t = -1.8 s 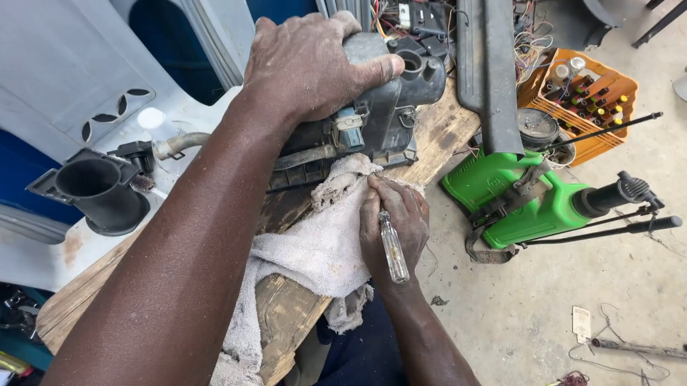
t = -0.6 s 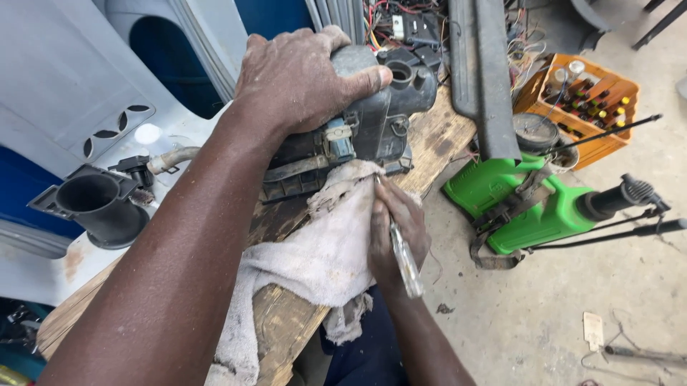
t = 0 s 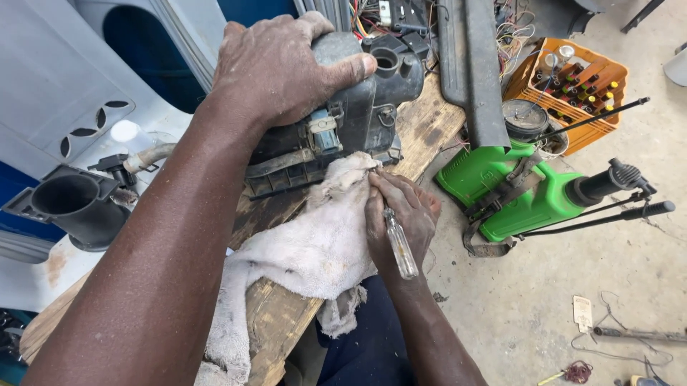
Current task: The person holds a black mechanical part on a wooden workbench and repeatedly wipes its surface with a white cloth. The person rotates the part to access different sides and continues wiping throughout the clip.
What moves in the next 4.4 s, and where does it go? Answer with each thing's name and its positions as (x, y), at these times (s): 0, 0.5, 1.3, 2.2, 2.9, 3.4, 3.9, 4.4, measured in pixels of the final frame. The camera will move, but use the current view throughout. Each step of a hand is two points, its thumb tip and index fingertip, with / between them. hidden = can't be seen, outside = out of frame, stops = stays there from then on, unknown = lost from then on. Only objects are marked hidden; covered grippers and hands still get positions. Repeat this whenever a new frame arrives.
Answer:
clear-handled screwdriver: (394, 229) (379, 231) (387, 229) (378, 223) (384, 229) (401, 221) (403, 219) (408, 218)
right hand: (374, 190)/(370, 176) (367, 198)/(366, 179) (371, 185)/(375, 169) (365, 184)/(364, 170) (363, 192)/(365, 177) (382, 185)/(380, 176) (380, 181)/(377, 171) (392, 181)/(390, 168)

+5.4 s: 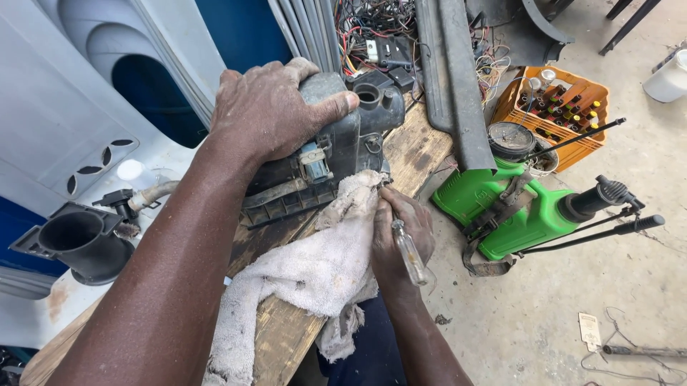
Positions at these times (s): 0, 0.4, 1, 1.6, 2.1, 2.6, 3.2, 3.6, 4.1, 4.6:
clear-handled screwdriver: (401, 236) (425, 254) (421, 243) (424, 222) (441, 165) (428, 146) (435, 148) (445, 196) (400, 191) (400, 200)
left hand: (354, 102)/(314, 70) (349, 104)/(314, 65) (350, 105)/(314, 70) (356, 102)/(315, 73) (357, 103)/(314, 69) (355, 103)/(312, 67) (354, 102)/(312, 69) (355, 100)/(308, 56) (355, 101)/(309, 62) (357, 102)/(310, 62)
right hand: (385, 202)/(383, 191) (401, 220)/(401, 208) (401, 206)/(403, 195) (401, 191)/(403, 188) (406, 160)/(403, 166) (397, 150)/(414, 185) (404, 149)/(401, 164) (419, 183)/(406, 183) (360, 185)/(352, 190) (361, 191)/(353, 190)

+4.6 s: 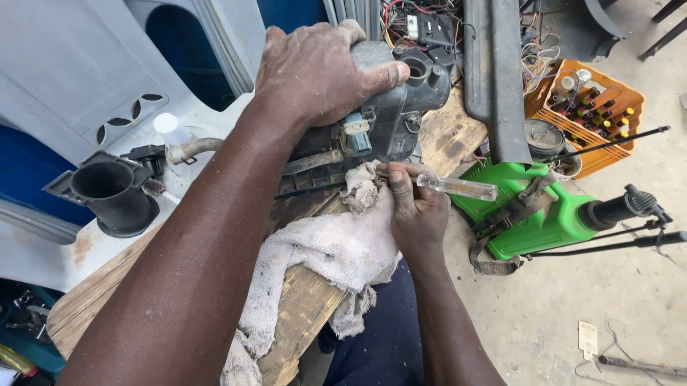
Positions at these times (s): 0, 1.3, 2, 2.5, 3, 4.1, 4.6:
white cloth: (338, 243) (301, 243) (300, 243) (292, 240) (295, 242) (297, 248) (299, 249)
clear-handled screwdriver: (435, 183) (359, 224) (355, 229) (334, 249) (352, 236) (357, 223) (351, 217)
right hand: (395, 170)/(386, 168) (320, 200)/(321, 190) (320, 203)/(310, 197) (314, 207)/(311, 190) (322, 208)/(311, 195) (312, 207)/(306, 202) (311, 196)/(304, 186)

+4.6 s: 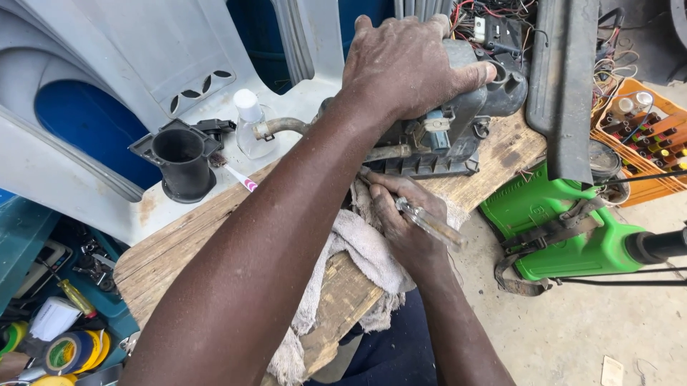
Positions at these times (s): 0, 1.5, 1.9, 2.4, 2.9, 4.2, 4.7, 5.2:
clear-handled screwdriver: (413, 213) (373, 241) (396, 228) (404, 221) (413, 226) (389, 248) (390, 250) (395, 242)
left hand: (494, 73)/(443, 31) (493, 69)/(440, 37) (495, 75)/(445, 32) (497, 93)/(452, 19) (493, 88)/(455, 13) (495, 87)/(459, 18) stops
right hand: (376, 187)/(369, 177) (353, 201)/(351, 184) (365, 199)/(362, 181) (371, 197)/(369, 183) (384, 200)/(370, 186) (373, 212)/(366, 194) (371, 209)/(367, 189) (379, 207)/(372, 188)

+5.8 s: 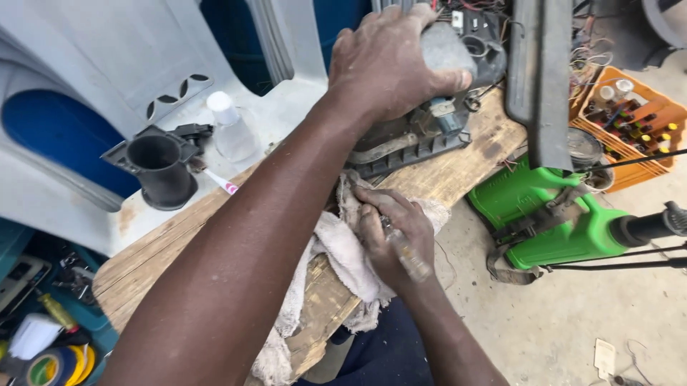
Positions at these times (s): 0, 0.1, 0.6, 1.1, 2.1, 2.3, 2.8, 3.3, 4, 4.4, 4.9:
clear-handled screwdriver: (394, 237) (379, 250) (386, 248) (396, 252) (383, 236) (377, 243) (385, 245) (364, 254) (370, 248) (394, 241) (415, 229)
left hand: (471, 81)/(433, 9) (473, 79)/(436, 5) (479, 81)/(439, 15) (477, 78)/(437, 7) (474, 82)/(445, 18) (475, 83)/(444, 17) (476, 84)/(446, 23) (480, 83)/(442, 13) (477, 83)/(448, 17) (475, 84)/(448, 17) (477, 85)/(442, 26)
right hand: (363, 208)/(356, 192) (361, 214)/(356, 191) (366, 215)/(359, 194) (359, 221)/(350, 208) (353, 207)/(343, 191) (351, 214)/(339, 199) (355, 210)/(347, 193) (348, 216)/(340, 203) (349, 217)/(339, 212) (369, 213)/(354, 199) (379, 199)/(361, 193)

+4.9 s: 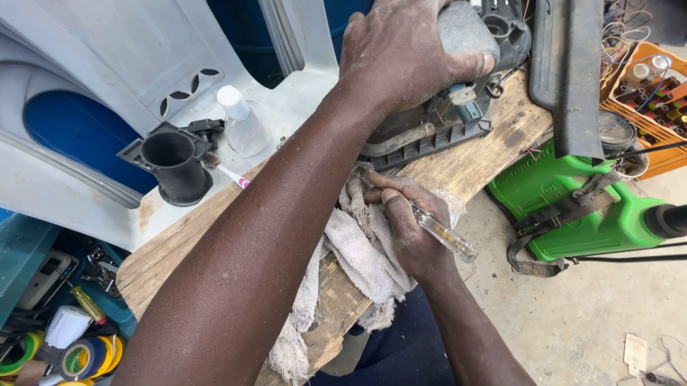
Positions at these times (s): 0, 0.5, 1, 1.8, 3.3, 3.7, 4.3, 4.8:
clear-handled screwdriver: (426, 220) (414, 219) (405, 225) (446, 205) (485, 193) (497, 164) (490, 172) (454, 197)
left hand: (491, 66)/(453, 5) (487, 66)/outside (490, 66)/outside (489, 66)/outside (490, 64)/outside (487, 67)/outside (486, 64)/outside (485, 64)/outside
right hand: (388, 189)/(370, 183) (383, 192)/(365, 183) (380, 197)/(361, 187) (410, 182)/(384, 181) (447, 163)/(421, 160) (466, 145)/(439, 161) (465, 147)/(435, 157) (419, 170)/(404, 180)

